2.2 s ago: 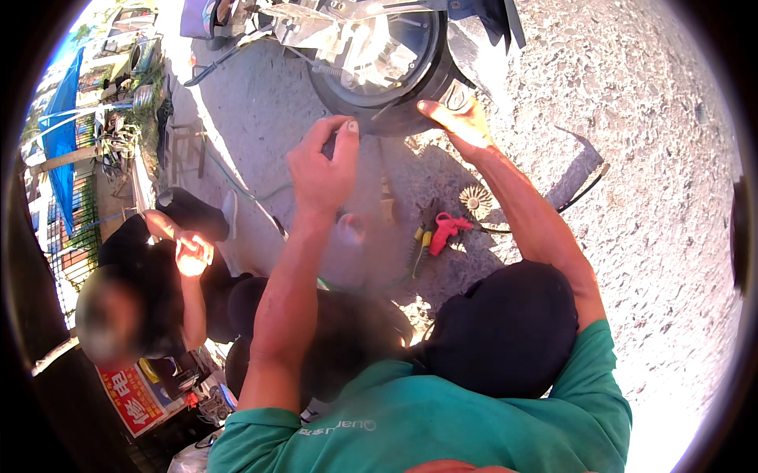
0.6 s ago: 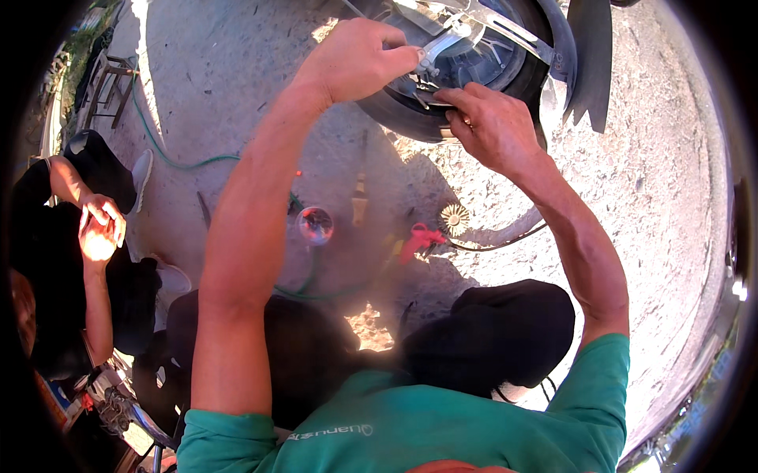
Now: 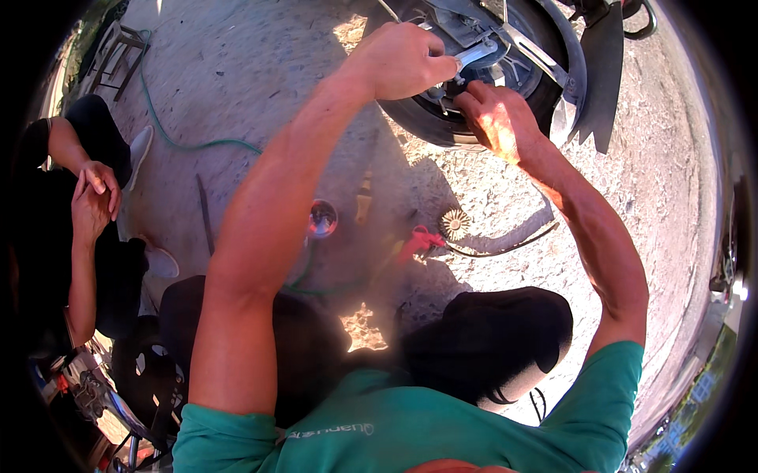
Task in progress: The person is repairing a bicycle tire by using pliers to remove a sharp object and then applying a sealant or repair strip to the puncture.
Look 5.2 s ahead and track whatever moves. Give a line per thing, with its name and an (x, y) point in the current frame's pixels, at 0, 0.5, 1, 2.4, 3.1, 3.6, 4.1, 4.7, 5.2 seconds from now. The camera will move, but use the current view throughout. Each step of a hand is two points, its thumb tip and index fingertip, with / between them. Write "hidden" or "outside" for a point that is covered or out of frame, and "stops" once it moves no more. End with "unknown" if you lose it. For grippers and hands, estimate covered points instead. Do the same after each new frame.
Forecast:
yellow-green handled pliers: (393, 247) (393, 247) hidden (496, 200) (519, 156) (506, 142) (501, 152) (496, 157) (506, 172)
left hand: (450, 64)/(429, 66) (457, 68)/(435, 70) (453, 70)/(432, 66) (438, 68)/(423, 71) (451, 76)/(434, 74) (458, 77)/(443, 76) (467, 85)/(448, 84) (458, 83)/(439, 82) (460, 83)/(441, 84)
right hand: (463, 112)/(461, 104) (482, 120)/(472, 107) (412, 273)/(394, 246) (497, 240)/(473, 201) (532, 165)/(506, 160) (530, 152)/(503, 148) (519, 176)/(504, 164) (497, 192)/(487, 176) (519, 215)/(501, 191)

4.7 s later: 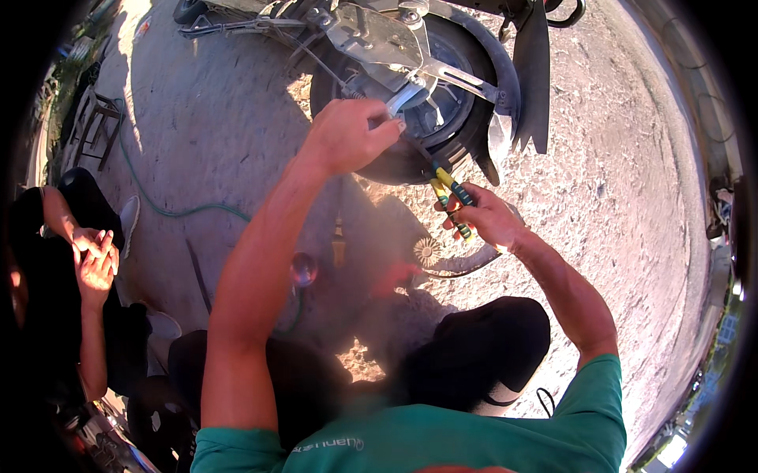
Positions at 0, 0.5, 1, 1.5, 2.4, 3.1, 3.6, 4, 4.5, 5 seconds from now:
yellow-green handled pliers: (443, 186) (457, 196) (398, 278) (408, 287) stops
black-handled screwdriver: hidden hidden hidden hidden (378, 136) (363, 137) (355, 157) (347, 210) (382, 237) (382, 237)
tan-and-black handled tire tool: (339, 236) (339, 236) (339, 236) (379, 222) (491, 183) (468, 173) (465, 170) (460, 169) (462, 176) (460, 180)
left hand: (396, 126)/(381, 128) (397, 126)/(383, 130) (402, 127)/(386, 129) (391, 130)/(374, 125) (392, 129)/(380, 132) (371, 132)/(362, 133) (351, 163)/(348, 153) (344, 208)/(347, 210) (399, 148)/(392, 137) (395, 145)/(387, 137)
right hand: (455, 216)/(445, 202) (481, 231)/(462, 213) (410, 286)/(407, 270) (342, 267)/(341, 246) (507, 205)/(500, 178) (483, 185)/(472, 168) (476, 184)/(474, 166) (480, 184)/(469, 162) (476, 190)/(470, 167) (466, 193)/(469, 173)

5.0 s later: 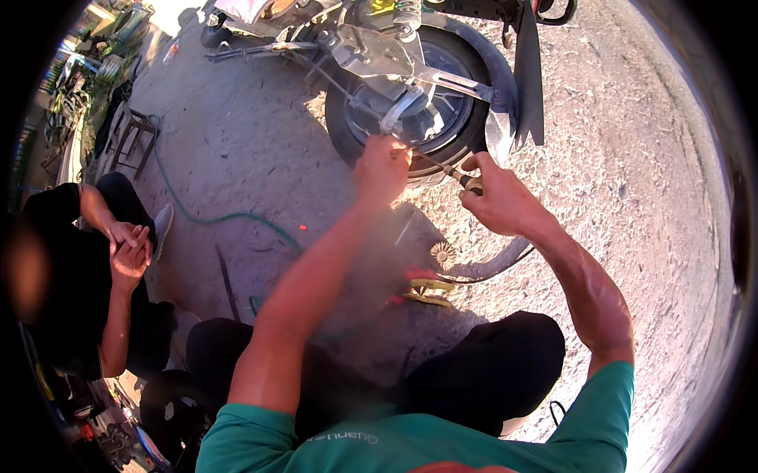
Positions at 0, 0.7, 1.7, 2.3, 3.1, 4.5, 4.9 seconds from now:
tan-and-black handled tire tool: (459, 177) (461, 175) (459, 181) (455, 192) (459, 191) hidden hidden
left hand: (405, 153)/(397, 146) (409, 154)/(404, 152) (408, 158)/(403, 157) (407, 154)/(403, 152) (418, 147)/(408, 147) (412, 287)/(412, 302) (408, 296)/(405, 295)
right hand: (468, 191)/(472, 172) (465, 188)/(465, 169) (468, 202)/(464, 179) (462, 216)/(459, 186) (471, 215)/(463, 187) (426, 163)/(434, 167) (426, 154)/(433, 144)

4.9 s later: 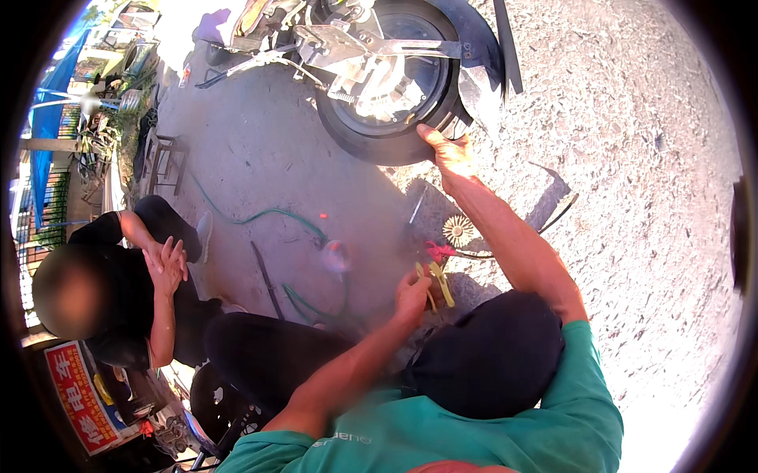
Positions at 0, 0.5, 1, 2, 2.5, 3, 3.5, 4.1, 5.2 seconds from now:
yellow-green handled pliers: (432, 277) (405, 226) (366, 144) (390, 116) (388, 133) (391, 129) (385, 117) (387, 119) (393, 119)
left hand: (430, 275)/(429, 273) (385, 242)/(387, 239) (353, 178)/(360, 164) (349, 145)/(350, 139) (358, 156)/(359, 150) (344, 157)/(352, 147) (340, 142)/(351, 135) (348, 140)/(343, 117) (335, 143)/(347, 116)
right hand: (419, 127)/(429, 115) (421, 129)/(427, 115) (421, 130)/(431, 115) (417, 132)/(436, 124) (417, 132)/(431, 118) (422, 126)/(424, 133) (426, 124)/(426, 128) (421, 126)/(419, 132) (422, 131)/(425, 120)

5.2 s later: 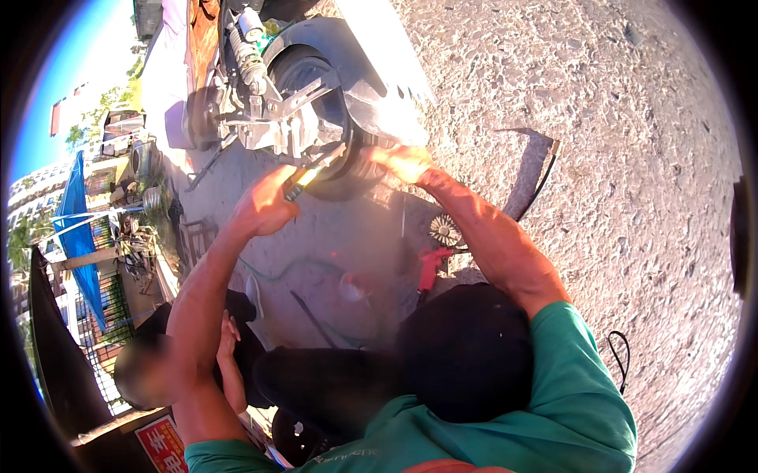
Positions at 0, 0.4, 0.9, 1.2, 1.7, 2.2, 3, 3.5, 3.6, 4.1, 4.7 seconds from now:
yellow-green handled pliers: (310, 174) (295, 159) (306, 168) (309, 192) (340, 193) (346, 189) (352, 191) (336, 187) (336, 184) (337, 182) (345, 187)
scooter wheel with black tire: (323, 121) (319, 123) (319, 121) (321, 120) (317, 126) (320, 124) (323, 118) (319, 123) (319, 123) (320, 118) (302, 128)
left hand: (291, 205)/(295, 176) (267, 179)/(283, 139) (279, 196)/(285, 162) (307, 217)/(309, 206) (334, 205)/(349, 204) (350, 209)/(353, 203) (375, 216)/(374, 213) (339, 213)/(350, 201) (331, 193)/(348, 195) (336, 192)/(346, 196) (347, 189)/(359, 196)
right hand: (361, 158)/(370, 141) (362, 157)/(371, 145) (362, 153)/(375, 159) (360, 156)/(374, 157) (356, 159)/(375, 159) (363, 160)/(374, 155) (368, 156)/(378, 147) (363, 153)/(377, 136) (364, 152)/(378, 139) (371, 150)/(382, 139) (380, 189)/(384, 162)

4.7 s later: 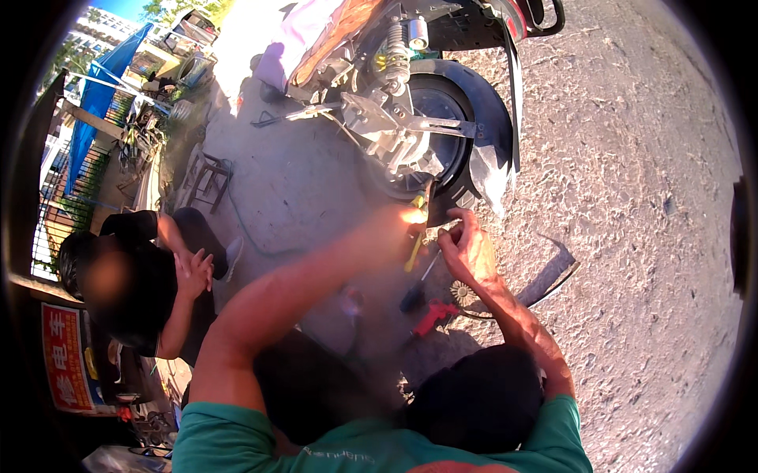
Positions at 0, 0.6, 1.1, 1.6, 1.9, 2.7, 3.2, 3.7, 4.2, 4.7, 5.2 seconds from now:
yellow-green handled pliers: (418, 215) (418, 215) (408, 214) (406, 218) (412, 222) (400, 222) (401, 221) (399, 222) (405, 217) stops
left hand: (420, 217)/(423, 228) (417, 215)/(423, 226) (404, 226)/(411, 233) (405, 237)/(411, 238) (417, 235)/(419, 239) (401, 241)/(401, 240) (407, 235)/(404, 237) (402, 229)/(400, 235) (401, 220)/(404, 228) stops
right hand: (442, 233)/(454, 214) (437, 199)/(439, 179) (432, 209)/(432, 179) (430, 204)/(433, 183) (430, 207)/(433, 186) (428, 207)/(428, 186) (433, 223)/(431, 199) (427, 250)/(445, 235) (436, 191)/(442, 195) (440, 193)/(450, 185) (437, 193)/(443, 189)

